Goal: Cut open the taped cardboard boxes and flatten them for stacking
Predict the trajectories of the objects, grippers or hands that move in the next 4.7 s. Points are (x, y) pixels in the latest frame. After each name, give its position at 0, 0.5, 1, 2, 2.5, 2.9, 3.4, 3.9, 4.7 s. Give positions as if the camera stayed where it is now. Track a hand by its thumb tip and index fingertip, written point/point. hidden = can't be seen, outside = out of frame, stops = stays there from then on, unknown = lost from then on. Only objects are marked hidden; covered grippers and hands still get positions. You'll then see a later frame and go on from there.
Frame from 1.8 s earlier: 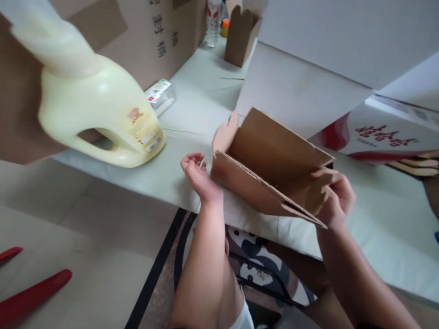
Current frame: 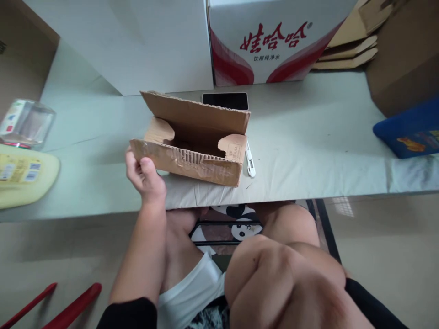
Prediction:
small taped brown cardboard box: (192, 142) (197, 143) (210, 147) (211, 151) (209, 151) (212, 151) (198, 149) (172, 108) (213, 113)
left hand: (143, 158)/(145, 154) (149, 158)/(136, 145) (168, 143)/(166, 132) (170, 138)/(174, 128) (169, 139)/(174, 130) (168, 145)/(172, 131) (149, 141)/(151, 129) (149, 135)/(162, 135) (183, 135)/(196, 140)

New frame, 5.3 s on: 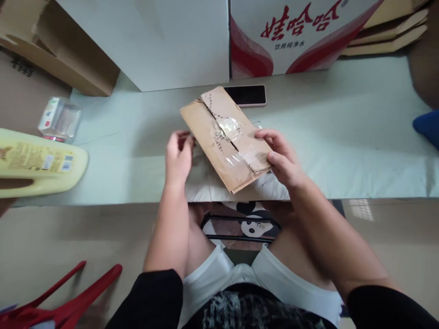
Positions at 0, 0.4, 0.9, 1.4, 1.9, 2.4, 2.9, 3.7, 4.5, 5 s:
small taped brown cardboard box: (225, 139) (218, 157) (220, 158) (220, 156) (218, 143) (217, 139) stops
white utility knife: (260, 126) (260, 126) (260, 126) (263, 146) (281, 125) (274, 155) (266, 154) (261, 183) stops
left hand: (196, 138)/(192, 137) (185, 143)/(185, 130) (182, 149)/(188, 138) (181, 147)/(187, 135) (178, 138)/(183, 128) (181, 142)/(182, 127) stops
right hand: (266, 155)/(254, 140) (252, 167)/(238, 153) (259, 147)/(250, 145) (267, 155)/(264, 146) (278, 145)/(282, 127) (281, 180)/(278, 168) (269, 207)/(267, 169) (258, 198)/(254, 190) (258, 194)/(252, 188) (258, 189)/(254, 182)

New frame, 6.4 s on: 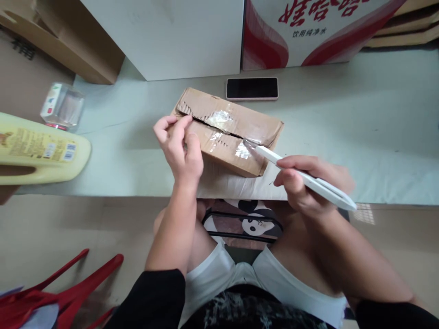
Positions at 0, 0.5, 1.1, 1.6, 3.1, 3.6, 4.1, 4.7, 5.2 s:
small taped brown cardboard box: (227, 132) (227, 132) (228, 133) (228, 132) (198, 173) (199, 165) (200, 153) (233, 122) (233, 115)
white utility knife: (300, 175) (303, 180) (308, 184) (298, 179) (298, 133) (277, 137) stops
left hand: (188, 135)/(191, 119) (188, 135)/(191, 119) (188, 137)/(191, 119) (188, 136)/(191, 119) (112, 148)/(132, 157) unknown
right hand: (279, 169)/(271, 169) (280, 171)/(272, 172) (284, 173)/(273, 175) (277, 171)/(269, 172) (282, 143)/(288, 127) (253, 173)/(242, 176) (249, 181)/(242, 145) (247, 168)/(250, 161) (255, 148)/(271, 131)

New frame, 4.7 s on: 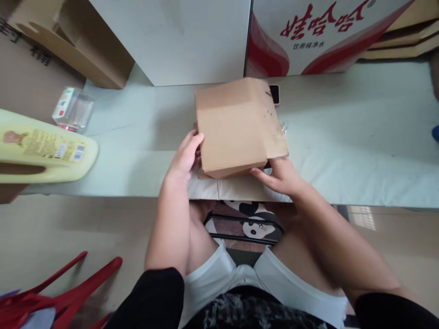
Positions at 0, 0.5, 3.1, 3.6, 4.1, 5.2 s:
small taped brown cardboard box: (239, 126) (239, 120) (280, 110) outside (426, 5) (426, 5)
small taped brown cardboard box: (82, 46) (82, 46) (82, 46) (82, 46) (82, 46) (83, 71)
left hand: (201, 131)/(203, 133) (186, 127)/(204, 127) (151, 130)/(160, 130) (171, 130)/(174, 134) (174, 124)/(173, 135) (105, 136)/(105, 151)
right hand: (251, 169)/(253, 163) (259, 151)/(273, 135) (330, 154)/(337, 153) outside (391, 57)/(388, 70) unknown

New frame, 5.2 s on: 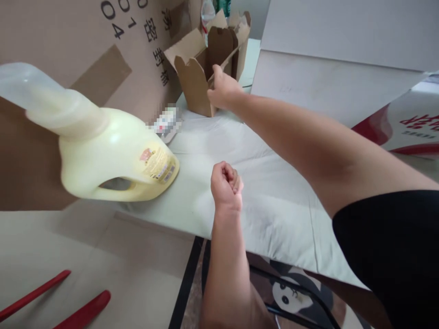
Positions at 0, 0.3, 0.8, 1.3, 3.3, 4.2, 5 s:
white utility knife: (391, 216) (391, 216) (391, 216) (391, 216) (391, 216) (391, 216) (436, 225)
small taped brown cardboard box: (218, 97) (209, 104) (383, 231) outside outside outside outside
left hand: (225, 162)/(227, 180) (212, 176)/(216, 186) (279, 173)/(299, 174) (348, 173)/(319, 174) (372, 268)/(346, 247) (418, 230)/(422, 199) outside

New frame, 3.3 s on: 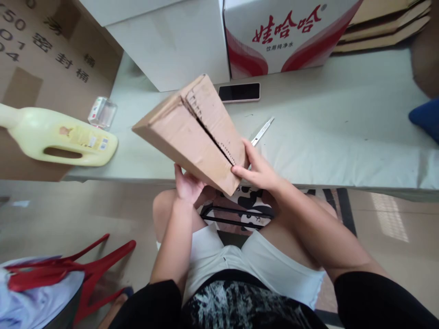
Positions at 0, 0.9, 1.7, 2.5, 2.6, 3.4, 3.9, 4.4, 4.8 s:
white utility knife: (261, 133) (261, 133) (272, 131) (292, 152) (292, 151) (311, 148) (282, 165) (299, 140) (301, 139)
small taped brown cardboard box: (195, 135) (217, 153) (208, 136) (217, 139) (215, 140) (224, 147) (219, 148) (215, 146) (214, 145)
left hand: (177, 163)/(202, 163) (220, 135)/(214, 113) (231, 150)/(236, 137) (222, 136)/(236, 113) (219, 141)/(236, 115) (226, 136)/(225, 128) (226, 141)/(223, 129) (228, 146)/(225, 155) (241, 157)/(246, 137)
right hand: (230, 171)/(228, 138) (252, 140)/(246, 134) (277, 143)/(273, 133) (298, 163)/(301, 164) (303, 157)/(305, 163) (319, 159)/(324, 164) (282, 172)/(278, 178) (335, 128)/(316, 142) (339, 128)/(320, 143)

